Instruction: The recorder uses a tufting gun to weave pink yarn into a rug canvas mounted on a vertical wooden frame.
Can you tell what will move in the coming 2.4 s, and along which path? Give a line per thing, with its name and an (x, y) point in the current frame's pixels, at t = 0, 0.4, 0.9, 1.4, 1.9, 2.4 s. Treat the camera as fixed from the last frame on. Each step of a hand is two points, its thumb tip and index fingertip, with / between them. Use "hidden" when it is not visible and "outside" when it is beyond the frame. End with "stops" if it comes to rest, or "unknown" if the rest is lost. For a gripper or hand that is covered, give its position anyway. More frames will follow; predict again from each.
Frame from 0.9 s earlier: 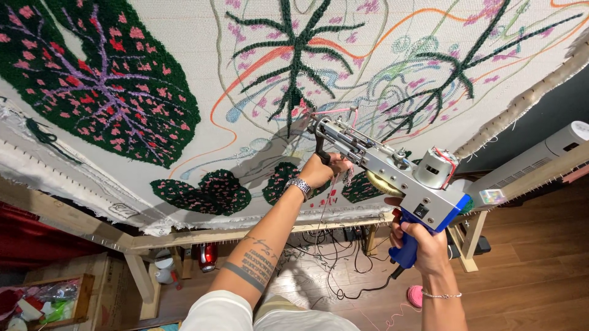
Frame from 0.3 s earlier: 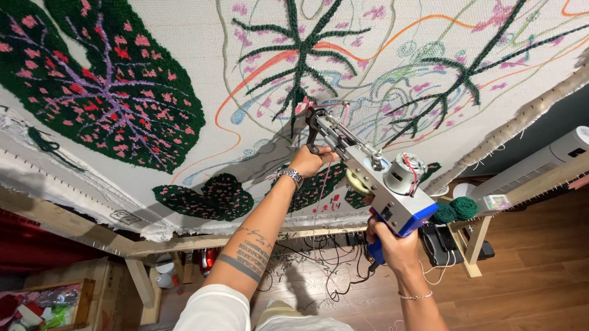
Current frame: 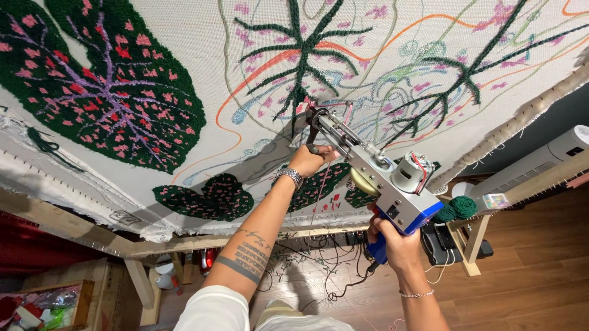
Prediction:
silver and blue tufting gun: (381, 181) (388, 180) (418, 194) (433, 193) (427, 195) (448, 200)
left hand: (339, 156)/(332, 151) (342, 153)/(334, 148) (353, 171)/(359, 170) (365, 165)/(366, 164) (356, 175)/(360, 169) (315, 128)/(328, 127)
right hand: (377, 219)/(376, 205) (383, 219)/(380, 206) (422, 240)/(418, 221) (439, 242)/(429, 218) (424, 237)/(417, 224) (450, 247)/(435, 224)

